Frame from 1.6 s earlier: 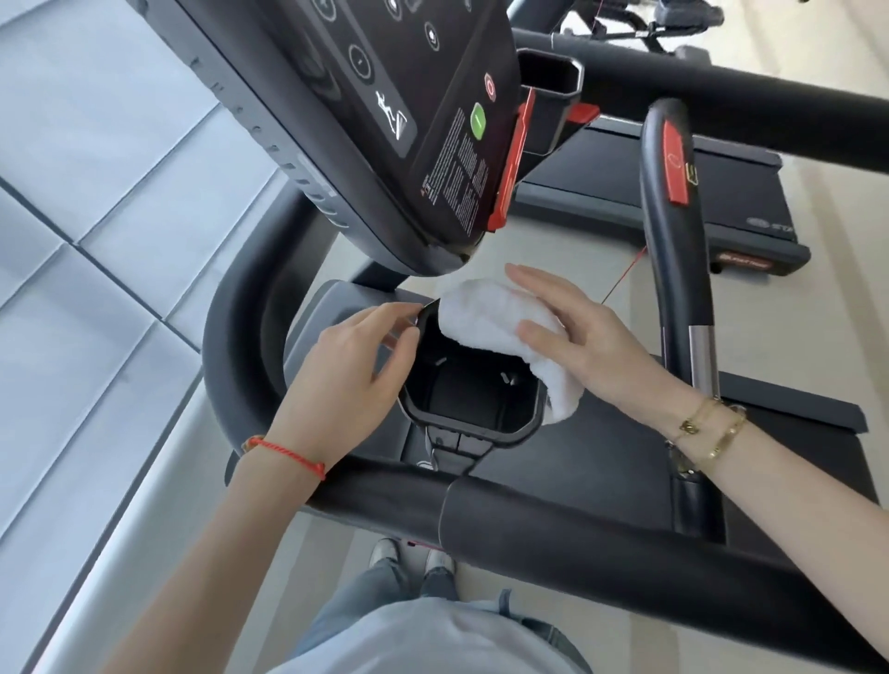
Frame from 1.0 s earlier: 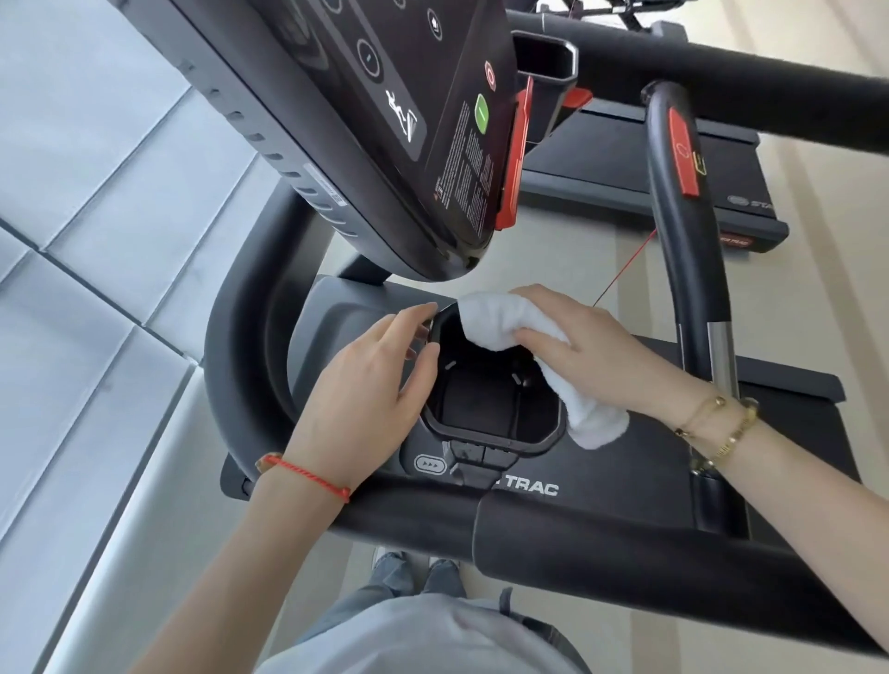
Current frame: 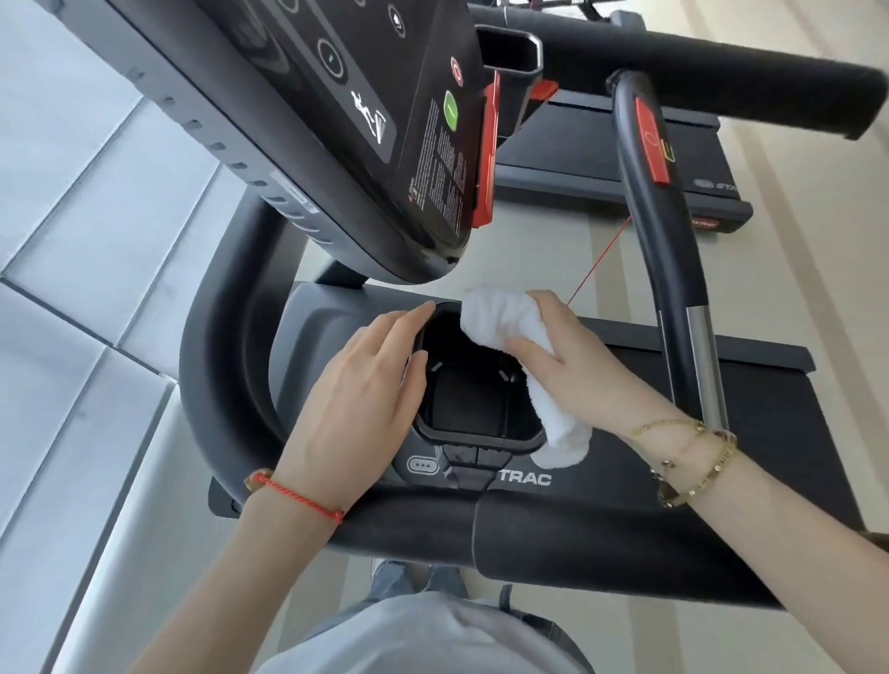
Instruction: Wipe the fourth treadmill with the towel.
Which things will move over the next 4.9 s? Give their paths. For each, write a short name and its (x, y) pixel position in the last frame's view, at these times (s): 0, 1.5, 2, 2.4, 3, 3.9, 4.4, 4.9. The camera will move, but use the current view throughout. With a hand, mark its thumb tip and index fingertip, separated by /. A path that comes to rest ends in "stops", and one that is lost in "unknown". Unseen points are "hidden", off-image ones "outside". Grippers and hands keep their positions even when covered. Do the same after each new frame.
white towel: (524, 350) (510, 336) (505, 318) (523, 380) (522, 387) (513, 405) (516, 348) (524, 339)
right hand: (507, 332)/(508, 313) (498, 319)/(477, 301) (519, 326)/(488, 293) (515, 404)/(510, 395) (524, 430)/(524, 432) (480, 437)/(494, 427) (513, 345)/(512, 309) (494, 333)/(478, 298)

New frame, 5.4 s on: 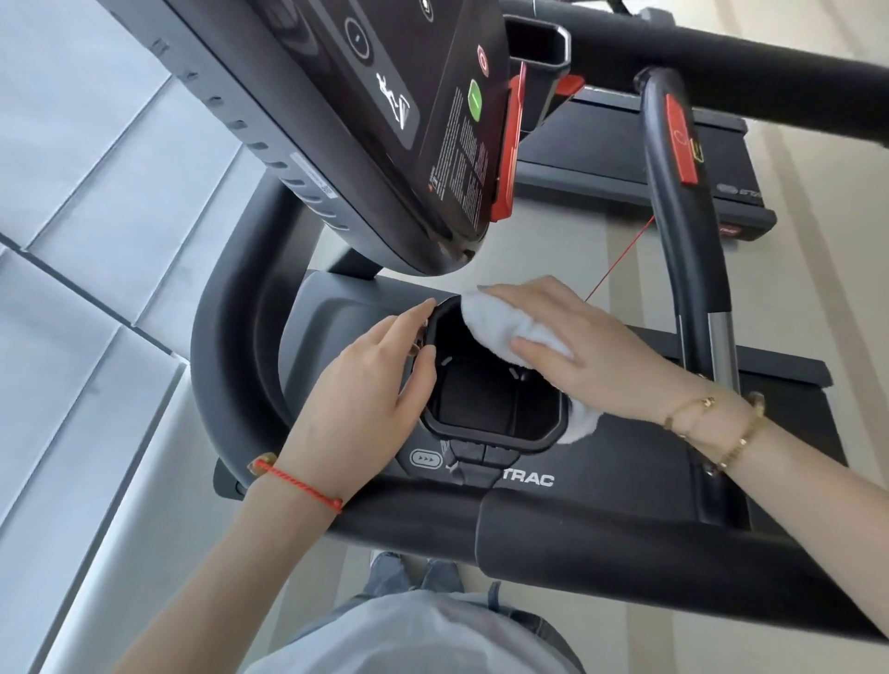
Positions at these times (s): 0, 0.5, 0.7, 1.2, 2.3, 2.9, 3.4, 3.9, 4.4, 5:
white towel: (521, 336) (492, 321) (503, 328) (533, 352) (553, 386) (511, 433) (484, 429) (488, 406) (475, 422) (522, 379)
left hand: (431, 349)/(434, 298) (431, 348)/(433, 307) (431, 349)/(432, 307) (429, 348)/(433, 305) (429, 347)/(432, 309) (429, 352)/(434, 308) (407, 363)/(425, 324) (391, 361)/(411, 324) (393, 358)/(411, 323) (438, 350)/(434, 299)
right hand: (514, 337)/(483, 289) (507, 344)/(456, 321) (518, 336)/(488, 296) (533, 346)/(499, 289) (519, 345)/(550, 313) (504, 488)/(487, 412) (454, 460)/(489, 452) (413, 367)/(443, 426) (423, 410)/(464, 441) (508, 417)/(543, 328)

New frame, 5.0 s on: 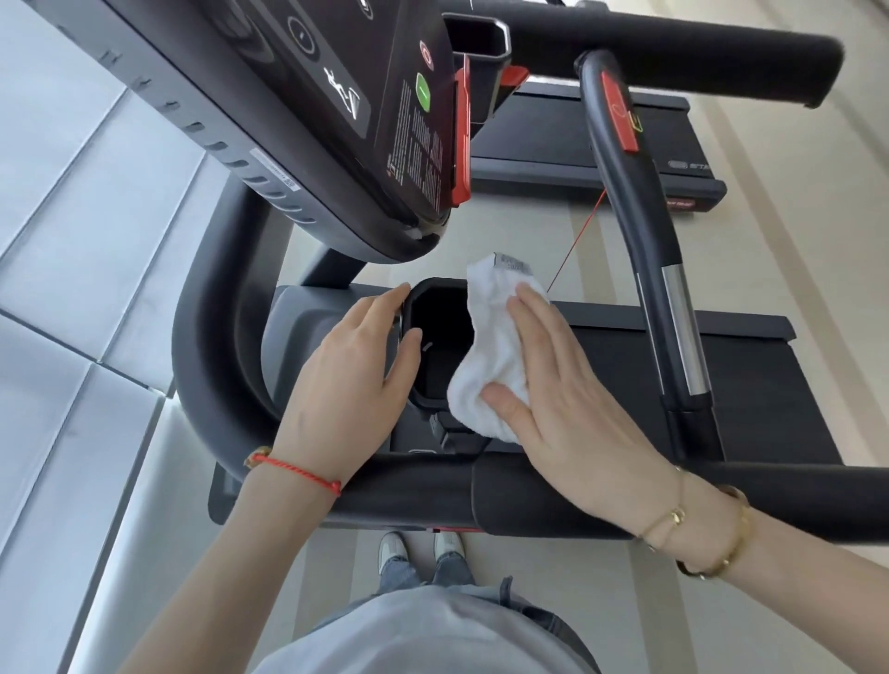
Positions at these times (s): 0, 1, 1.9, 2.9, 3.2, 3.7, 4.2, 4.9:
white towel: (497, 347) (490, 322) (514, 335) (478, 413) (454, 482) (450, 479) (593, 490) outside
left hand: (415, 331)/(406, 284) (420, 339)/(410, 282) (422, 339)/(406, 281) (374, 389)/(395, 346) (331, 435)/(365, 399) (328, 444)/(354, 409) (450, 472)/(471, 432) (825, 506)/(822, 478)
right hand: (487, 382)/(512, 298) (473, 311)/(465, 249) (500, 326)/(509, 273) (502, 439)/(463, 379) (390, 570)/(375, 494) (372, 513)/(363, 438) (551, 486)/(562, 453) outside

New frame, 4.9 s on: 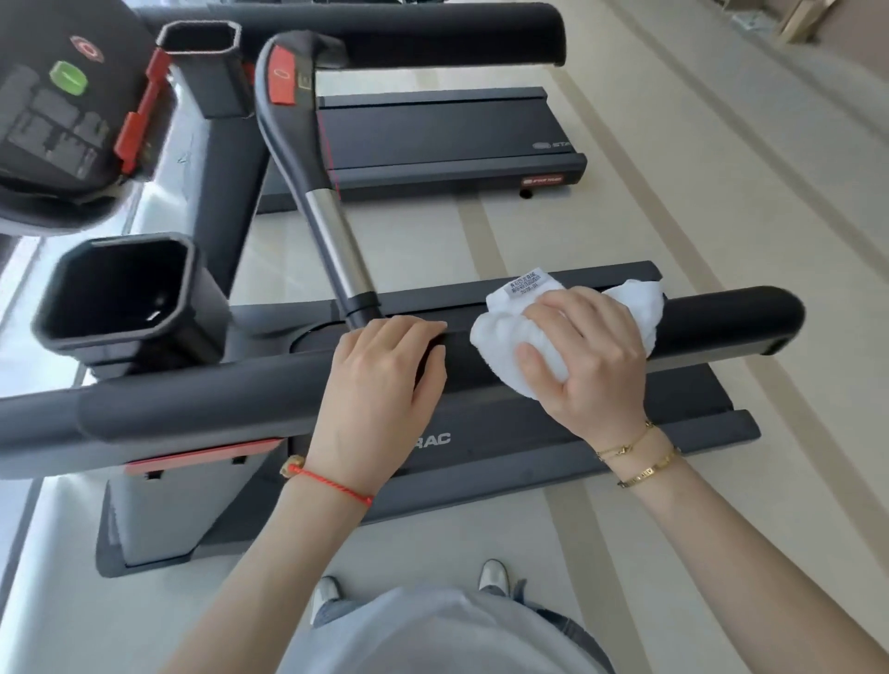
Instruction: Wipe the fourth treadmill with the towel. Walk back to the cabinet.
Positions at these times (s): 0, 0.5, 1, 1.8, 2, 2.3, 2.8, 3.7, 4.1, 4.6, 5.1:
white towel: (553, 331) (706, 308) (787, 320) outside outside outside outside outside outside outside outside
left hand: (429, 353)/(439, 334) (585, 324)/(576, 316) (659, 333)/(653, 314) (755, 428)/(771, 417) (822, 431)/(837, 422) outside outside outside outside outside outside
right hand: (531, 327)/(538, 310) (683, 308)/(688, 291) (778, 337)/(789, 308) outside outside outside outside outside outside outside outside

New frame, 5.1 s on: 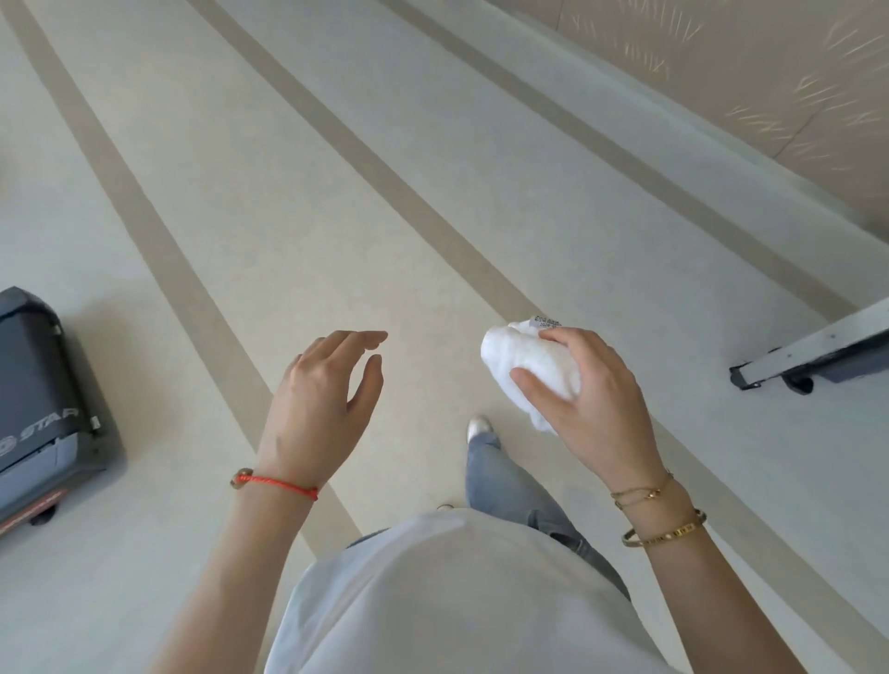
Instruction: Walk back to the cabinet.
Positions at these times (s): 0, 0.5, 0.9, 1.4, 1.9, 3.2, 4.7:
white towel: (529, 367) (500, 99) (432, 9) outside outside outside outside
left hand: (370, 360)/(380, 342) (389, 104)/(394, 99) (347, 15)/(351, 12) outside outside outside outside
right hand: (519, 372)/(539, 334) (494, 98)/(506, 80) (425, 7)/outside outside outside outside outside

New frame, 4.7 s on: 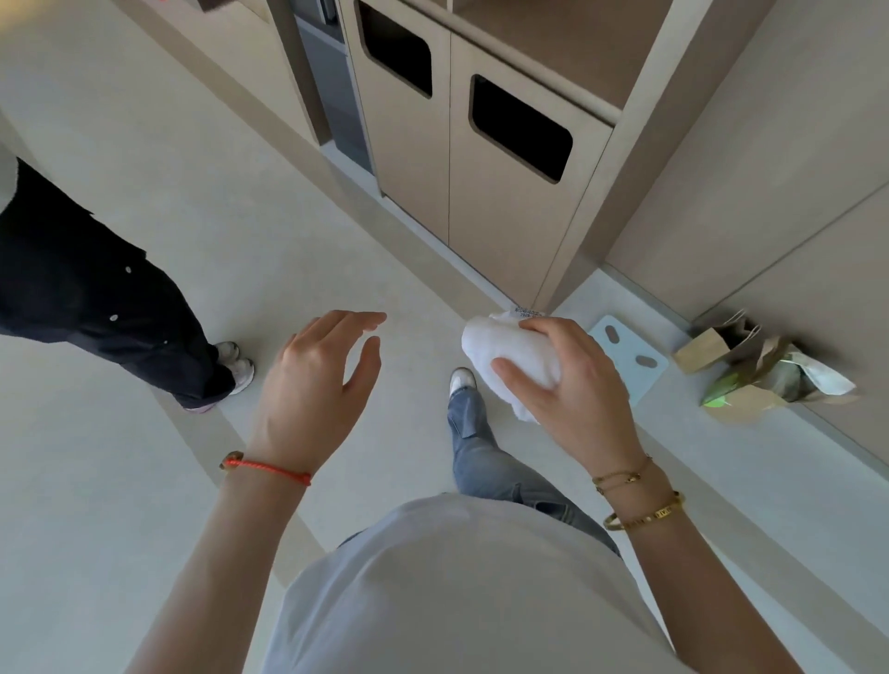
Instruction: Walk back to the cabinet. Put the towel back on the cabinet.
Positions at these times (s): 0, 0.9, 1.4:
white towel: (510, 357) (533, 29) outside
left hand: (366, 343)/(379, 322) outside outside
right hand: (495, 363)/(524, 326) (523, 26)/(551, 21) outside

